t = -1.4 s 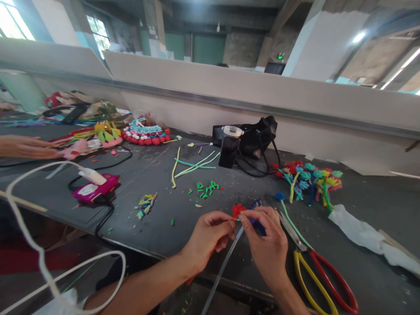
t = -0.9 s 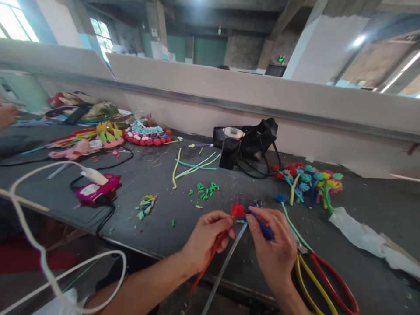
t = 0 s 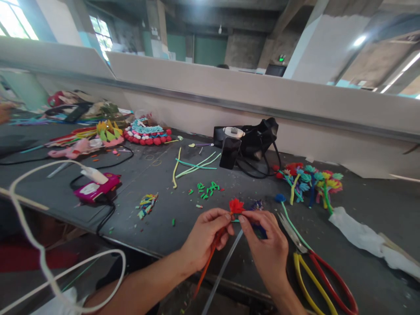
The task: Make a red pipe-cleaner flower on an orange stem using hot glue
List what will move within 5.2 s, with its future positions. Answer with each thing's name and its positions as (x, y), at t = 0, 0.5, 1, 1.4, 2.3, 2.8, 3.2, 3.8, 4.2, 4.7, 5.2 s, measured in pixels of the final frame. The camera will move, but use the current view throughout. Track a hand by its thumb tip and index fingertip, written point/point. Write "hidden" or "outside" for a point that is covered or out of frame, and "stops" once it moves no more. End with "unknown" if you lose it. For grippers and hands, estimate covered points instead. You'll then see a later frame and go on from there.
red pipe-cleaner flower on orange stem: (236, 208) (238, 211) (239, 212) (238, 213) (237, 214) (237, 211) (237, 214) (238, 213) (238, 212) (231, 204) (209, 188)
left hand: (233, 215)/(231, 221) (236, 221)/(235, 225) (236, 220)/(235, 224) (236, 221)/(236, 225) (233, 223)/(232, 226) (231, 217)/(233, 223) (233, 221)/(234, 227) (233, 222)/(236, 228) (233, 223)/(235, 227) (224, 210)/(226, 215) (206, 197)/(209, 199)
right hand: (243, 220)/(243, 218) (244, 219)/(244, 221) (244, 221)/(244, 225) (244, 223)/(242, 227) (244, 220)/(244, 225) (253, 220)/(252, 217) (245, 220)/(240, 213) (246, 221)/(244, 220) (246, 221)/(245, 221) (249, 211)/(249, 209) (254, 200)/(249, 195)

